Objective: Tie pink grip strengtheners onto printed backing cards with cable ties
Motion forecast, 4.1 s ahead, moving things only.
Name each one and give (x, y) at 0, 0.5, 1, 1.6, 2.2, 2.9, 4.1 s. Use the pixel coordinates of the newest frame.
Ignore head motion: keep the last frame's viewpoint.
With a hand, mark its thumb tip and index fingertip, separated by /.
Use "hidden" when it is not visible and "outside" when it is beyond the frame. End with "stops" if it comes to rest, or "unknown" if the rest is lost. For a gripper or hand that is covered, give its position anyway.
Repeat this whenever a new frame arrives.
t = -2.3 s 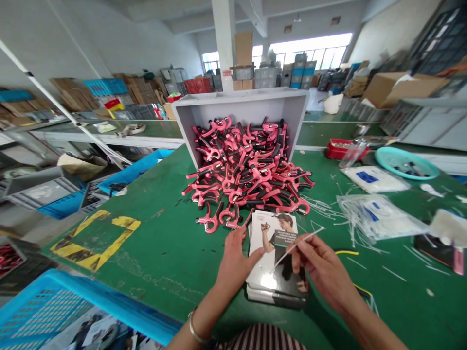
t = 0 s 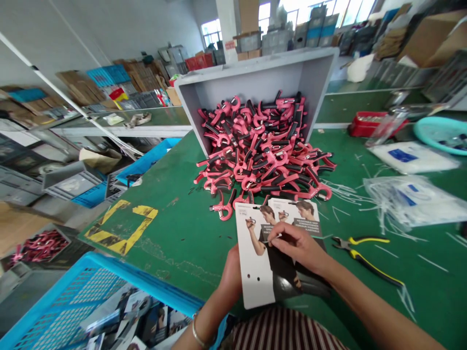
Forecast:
printed backing card: (267, 251) (265, 247) (267, 246) (297, 242) stops
pink and black grip strengthener: hidden hidden hidden hidden (338, 181) (292, 229) (294, 240)
white cable tie: (273, 240) (268, 245) (271, 244) (289, 246) (289, 246) hidden (294, 231)
left hand: (260, 254)/(263, 255) (249, 246)/(248, 233) (257, 247)/(250, 231) (280, 244)/(277, 235) (255, 233)/(256, 221) (280, 230)/(281, 225) (295, 231)/(298, 231)
right hand: (273, 240)/(270, 243) (273, 248)/(265, 244) (283, 244)/(283, 248) unknown

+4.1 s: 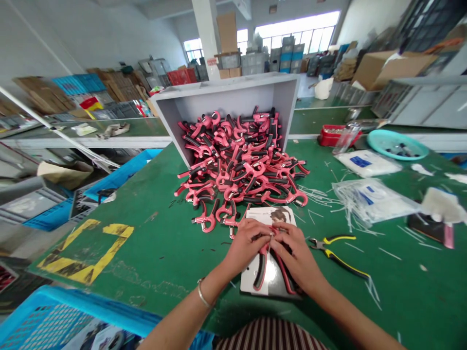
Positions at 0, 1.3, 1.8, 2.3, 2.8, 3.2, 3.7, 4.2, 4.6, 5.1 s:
printed backing card: (270, 249) (270, 249) (270, 249) (270, 249) (273, 247) (267, 252) (274, 244) (284, 263) (283, 266) (281, 261)
pink and black grip strengthener: (273, 245) (269, 242) (264, 243) (264, 248) (268, 245) (265, 246) (266, 242) (281, 261) (281, 263) (282, 258)
white cable tie: (271, 236) (263, 240) (260, 247) (259, 246) (263, 244) (261, 241) (265, 234) (281, 251) hidden hidden
white cable tie: hidden hidden hidden hidden hidden (325, 202) (335, 187) (311, 214) (285, 235) (278, 224)
left hand: (272, 237)/(275, 237) (269, 242)/(270, 245) (278, 271)/(280, 275) (230, 250)/(231, 253) (265, 283)/(245, 244) (249, 264)/(246, 241) (245, 240)/(248, 226) (259, 244)/(257, 232) (259, 242)/(258, 234) (268, 234)/(266, 224)
right hand: (275, 242)/(271, 248) (270, 239)/(267, 233) (265, 238)/(263, 236) (338, 248)/(335, 236) (320, 214)/(321, 215) (327, 209)/(326, 209) (338, 194)/(334, 192) (322, 203)/(318, 201) (296, 240)/(279, 232) (273, 227)/(265, 228)

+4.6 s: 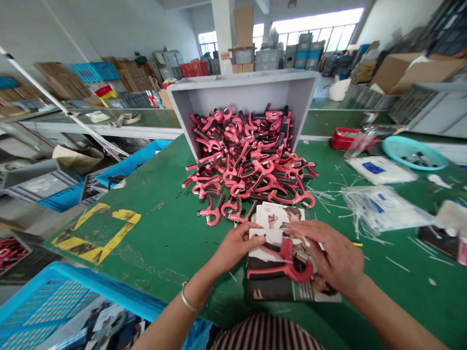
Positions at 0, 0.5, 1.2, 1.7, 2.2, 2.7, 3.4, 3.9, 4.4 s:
pink and black grip strengthener: (287, 262) (289, 257) (296, 253) (295, 264) (295, 260) (293, 262) (287, 260) (285, 264) (285, 264)
white cable tie: (296, 234) (288, 223) (276, 225) (256, 254) hidden hidden (261, 239) stops
left hand: (266, 239)/(264, 232) (276, 232)/(274, 223) (268, 247)/(266, 248) (266, 257)/(271, 258) (271, 251)/(276, 257) (266, 246)/(263, 226) (263, 248)/(270, 239) (258, 239)/(260, 241) (260, 243)/(262, 247)
right hand: (306, 241)/(289, 231) (282, 226)/(274, 226) (280, 221)/(276, 225) (280, 255)/(278, 236) (284, 247)/(277, 232) (275, 251)/(275, 237) (266, 241)/(265, 238) (265, 240)/(263, 243) (268, 233)/(268, 240)

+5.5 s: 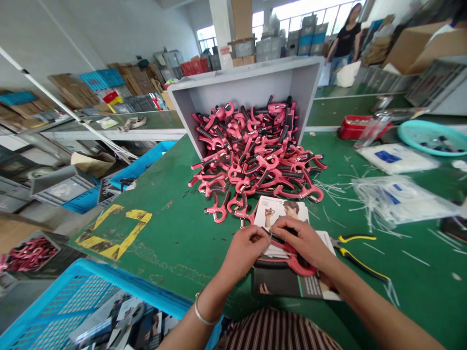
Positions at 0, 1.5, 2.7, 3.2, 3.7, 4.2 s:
printed backing card: (295, 264) (295, 264) hidden (259, 210) (256, 218) (257, 225)
pink and black grip strengthener: (292, 259) (292, 259) hidden (252, 215) (257, 216) (260, 222)
yellow and black cutting pliers: (343, 247) (343, 247) (343, 247) (375, 233) (314, 239) (291, 226)
left hand: (268, 241)/(270, 245) (274, 238)/(275, 233) unknown
right hand: (275, 229)/(274, 236) (276, 230)/(277, 236) (349, 262)/(342, 227) (377, 239)/(365, 246) (320, 251)/(303, 227) (306, 230)/(287, 205)

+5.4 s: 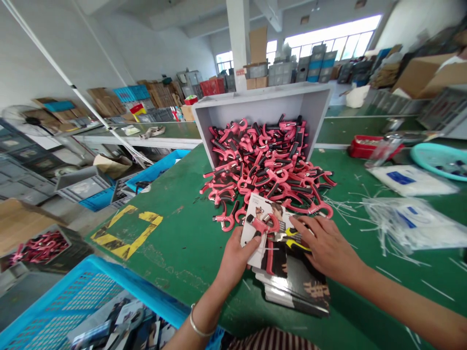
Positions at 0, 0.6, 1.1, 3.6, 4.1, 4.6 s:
printed backing card: (263, 233) (255, 221) (235, 206) hidden hidden hidden
pink and black grip strengthener: (266, 232) (257, 220) (239, 209) hidden hidden hidden
yellow and black cutting pliers: (293, 238) (276, 318) (272, 258) (348, 290) stops
white cable tie: (263, 228) (252, 216) (233, 211) hidden hidden hidden
white cable tie: (271, 249) (263, 232) (257, 228) hidden hidden hidden
white cable tie: hidden hidden hidden hidden (357, 265) (323, 260)
left hand: (260, 236)/(255, 234) (252, 227)/(248, 227) (241, 230)/(236, 224) unknown
right hand: (305, 243)/(291, 219) (294, 301)/(282, 288) (270, 271)/(270, 243) (352, 222)/(356, 217) (380, 278)/(362, 267) (322, 257)/(318, 260)

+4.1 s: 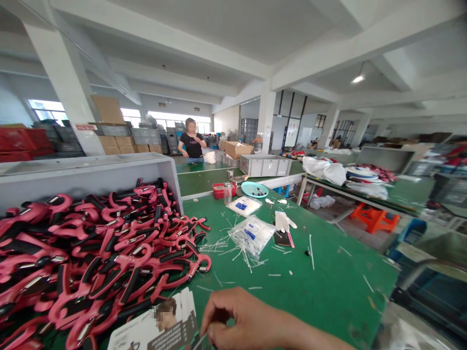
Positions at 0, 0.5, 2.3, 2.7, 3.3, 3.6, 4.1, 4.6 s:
printed backing card: (155, 332) outside hidden outside outside outside outside outside
white cable tie: (200, 340) outside outside outside outside outside outside outside
right hand: (219, 335)/(204, 339) outside outside outside outside outside outside outside

